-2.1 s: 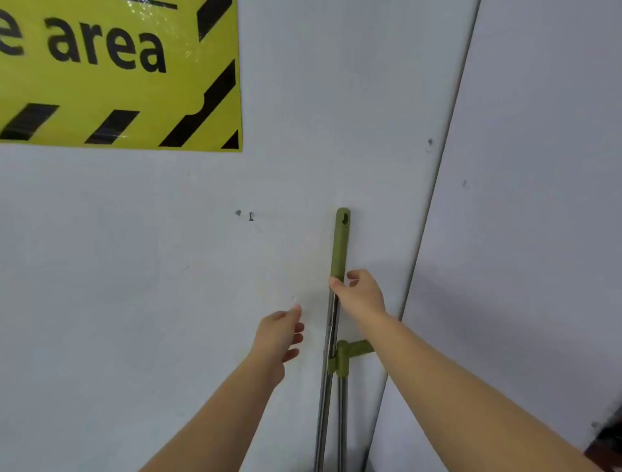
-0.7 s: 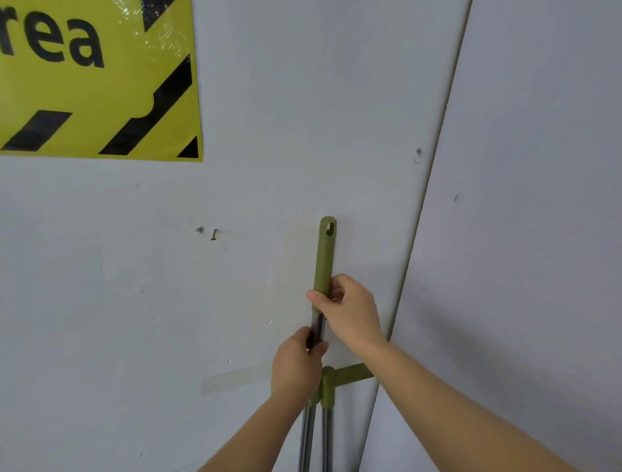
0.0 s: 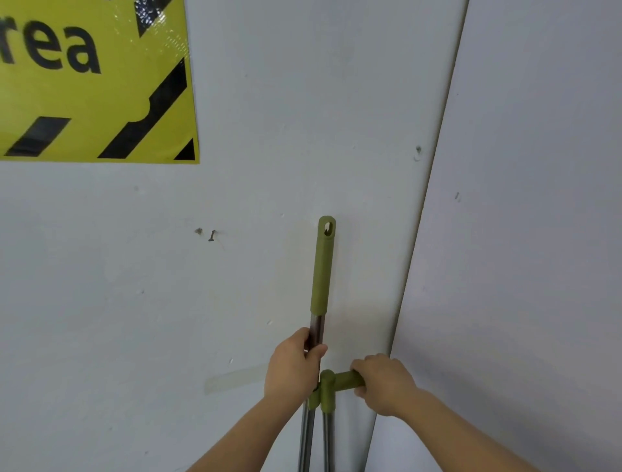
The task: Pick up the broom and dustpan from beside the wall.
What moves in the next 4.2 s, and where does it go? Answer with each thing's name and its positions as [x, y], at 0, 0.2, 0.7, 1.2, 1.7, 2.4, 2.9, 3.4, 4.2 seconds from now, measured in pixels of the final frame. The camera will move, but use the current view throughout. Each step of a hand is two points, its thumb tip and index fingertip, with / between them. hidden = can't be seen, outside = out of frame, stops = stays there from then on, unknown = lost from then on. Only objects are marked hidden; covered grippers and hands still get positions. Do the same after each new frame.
green broom with metal pole: [313, 368] [313, 373] [319, 397] outside outside outside hidden hidden hidden
green long-handled dustpan: [328, 433] [329, 435] [335, 453] outside outside outside hidden hidden hidden
left hand: [321, 337]/[318, 342] [321, 342]/[318, 344] [328, 361]/[323, 364] [312, 459]/[316, 454] outside outside unknown
right hand: [355, 381]/[353, 374] [352, 384]/[350, 377] [363, 399]/[359, 396] outside outside outside unknown

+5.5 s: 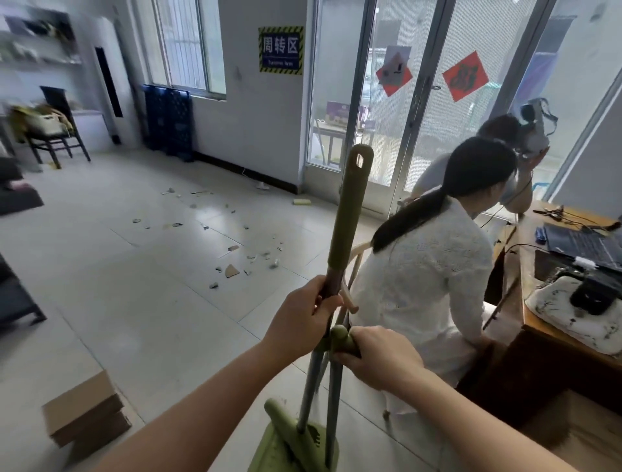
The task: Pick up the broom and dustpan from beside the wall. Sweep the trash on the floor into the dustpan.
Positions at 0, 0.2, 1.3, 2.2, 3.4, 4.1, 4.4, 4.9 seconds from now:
green broom with metal pole: [324, 326] [296, 304] [243, 240] [240, 208] [215, 187] [221, 179] [231, 168] [233, 161]
green long-handled dustpan: [316, 443] [291, 411] [254, 293] [248, 255] [214, 231] [228, 212] [232, 198] [220, 205]
left hand: [338, 294]/[339, 292] [309, 275]/[311, 271] [264, 233]/[257, 253] [242, 219]/[248, 222] [218, 201]/[218, 202] [223, 192]/[223, 193] [221, 189]/[222, 187] [212, 193]/[212, 192]
right hand: [331, 350]/[349, 351] [307, 330]/[321, 333] [249, 260]/[250, 249] [243, 201]/[240, 189] [207, 176]/[214, 178] [215, 172]/[218, 173] [229, 163]/[230, 159] [233, 154]/[233, 153]

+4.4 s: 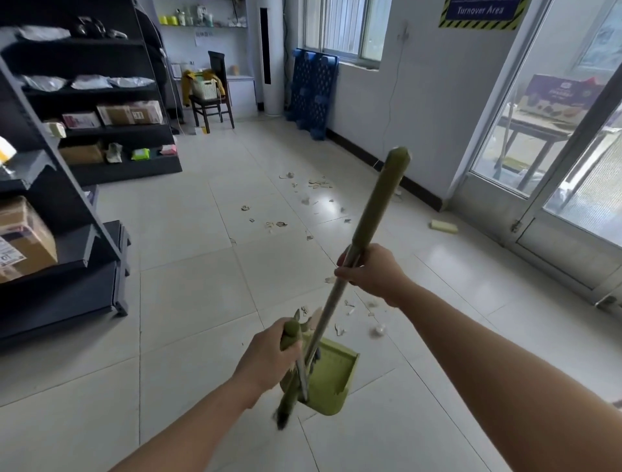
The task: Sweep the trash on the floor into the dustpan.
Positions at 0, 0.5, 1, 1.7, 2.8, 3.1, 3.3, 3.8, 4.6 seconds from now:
green broom with metal pole: [337, 290] [351, 255] [345, 281] [324, 292] [327, 295] [321, 290] [319, 285] [331, 271] [351, 259]
green long-handled dustpan: [319, 376] [292, 359] [271, 317] [260, 296] [268, 278] [264, 271] [263, 267] [277, 257] [296, 237]
left hand: [299, 339]/[304, 334] [286, 320]/[290, 309] [264, 294]/[267, 293] [250, 280]/[252, 280] [247, 279]/[250, 272] [245, 275]/[247, 266] [245, 272]/[246, 262] [257, 260]/[260, 252] [278, 238]/[280, 232]
right hand: [337, 274]/[341, 268] [355, 237]/[357, 232] [350, 267]/[346, 264] [337, 275]/[333, 285] [337, 308]/[336, 307] [335, 294]/[334, 298] [332, 286]/[331, 292] [342, 272]/[341, 276] [362, 265]/[360, 267]

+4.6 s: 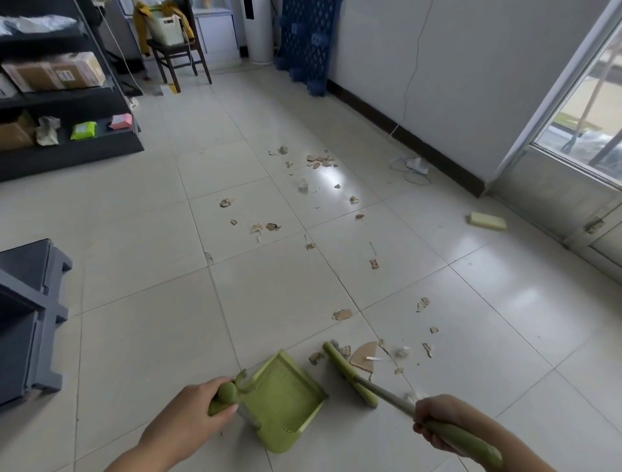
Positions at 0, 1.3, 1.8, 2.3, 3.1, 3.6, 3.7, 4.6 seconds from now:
green broom with metal pole: [397, 402] [461, 414] [482, 442] [446, 418] [395, 326] [386, 294] [385, 291] [349, 275]
green long-handled dustpan: [279, 401] [300, 364] [309, 366] [310, 361] [323, 333] [331, 307] [333, 304] [297, 290]
large triangular cardboard scrap: [364, 357] [364, 357] [364, 357] [364, 357] [355, 320] [341, 295] [339, 293] [333, 288]
small oval cardboard scrap: [342, 314] [342, 314] [342, 314] [342, 314] [342, 314] [331, 293] [330, 291] [321, 269]
crumpled white paper ball: [414, 402] [414, 402] [414, 402] [414, 402] [394, 330] stops
crumpled whitish wad: [401, 351] [401, 351] [401, 351] [401, 351] [362, 336] [346, 308] [344, 306] [345, 296]
left hand: [239, 409]/[242, 394] [278, 343]/[277, 342] [283, 346]/[282, 346] [280, 339]/[282, 337] [291, 322]/[293, 319] [299, 302]/[301, 298] [300, 301]/[302, 295] [263, 286]/[267, 282]
right hand: [421, 427]/[416, 428] [482, 441]/[474, 444] [497, 458]/[488, 460] [455, 420]/[447, 422] [402, 325]/[400, 325] [393, 294]/[387, 294] [393, 292]/[387, 294] [350, 272]/[348, 269]

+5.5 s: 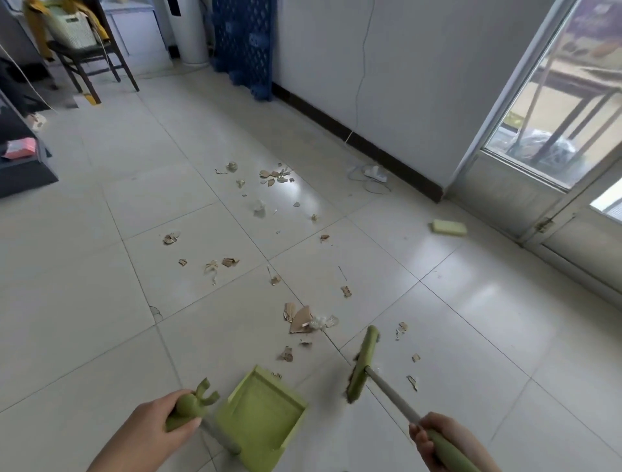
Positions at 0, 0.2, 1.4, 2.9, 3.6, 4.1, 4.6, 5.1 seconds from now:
green broom with metal pole: [398, 401] [445, 412] [438, 373] [442, 362] [397, 317] [393, 305] [450, 301] [453, 310]
green long-handled dustpan: [258, 420] [265, 414] [320, 379] [392, 350] [384, 319] [372, 306] [400, 293] [391, 295]
large triangular cardboard scrap: [301, 320] [301, 320] [301, 320] [301, 320] [301, 320] [320, 305] [336, 285] [336, 285]
crumpled whitish wad: [318, 323] [318, 323] [318, 323] [318, 323] [318, 323] [332, 314] [344, 297] [364, 268]
left hand: [200, 428]/[207, 414] [202, 426]/[208, 408] [260, 390]/[273, 369] [356, 350]/[361, 335] [348, 323]/[357, 309] [336, 307]/[344, 295] [364, 282]/[369, 277] [360, 287]/[363, 280]
right hand: [419, 427]/[412, 429] [460, 436]/[451, 440] [443, 379]/[440, 376] [453, 362]/[444, 358] [408, 320]/[398, 317] [403, 311]/[392, 309] [464, 311]/[456, 312] [465, 312]/[460, 314]

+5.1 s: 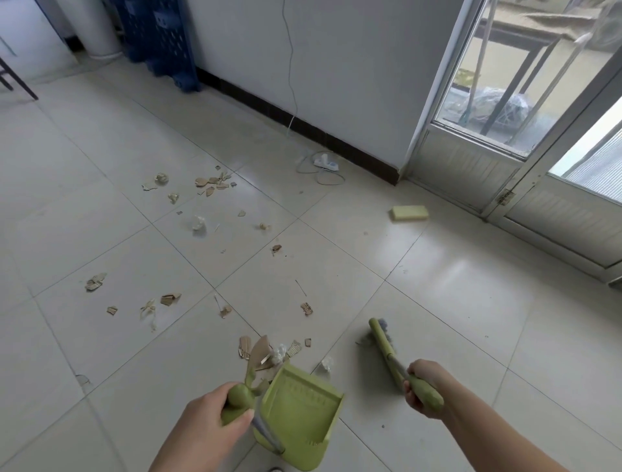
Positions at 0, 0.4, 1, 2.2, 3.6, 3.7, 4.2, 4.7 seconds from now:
green broom with metal pole: [400, 369] [337, 365] [268, 373] outside [45, 450] [47, 444] outside outside
green long-handled dustpan: [297, 417] [270, 419] [213, 468] outside outside outside outside outside
large triangular cardboard scrap: [259, 352] [259, 352] [226, 369] outside outside outside outside outside
small oval cardboard scrap: [244, 347] [244, 347] [235, 350] [36, 455] outside [1, 399] [21, 396] [21, 396]
crumpled whitish wad: [278, 354] [278, 354] [237, 376] [153, 425] [26, 420] [22, 418] [16, 420] [16, 420]
left hand: [251, 416]/[255, 402] [230, 436]/[234, 415] outside/[166, 463] outside outside outside outside outside
right hand: [414, 373]/[409, 371] [347, 370]/[340, 379] [279, 374]/[271, 373] outside [67, 444]/[54, 437] [70, 440]/[53, 435] outside outside

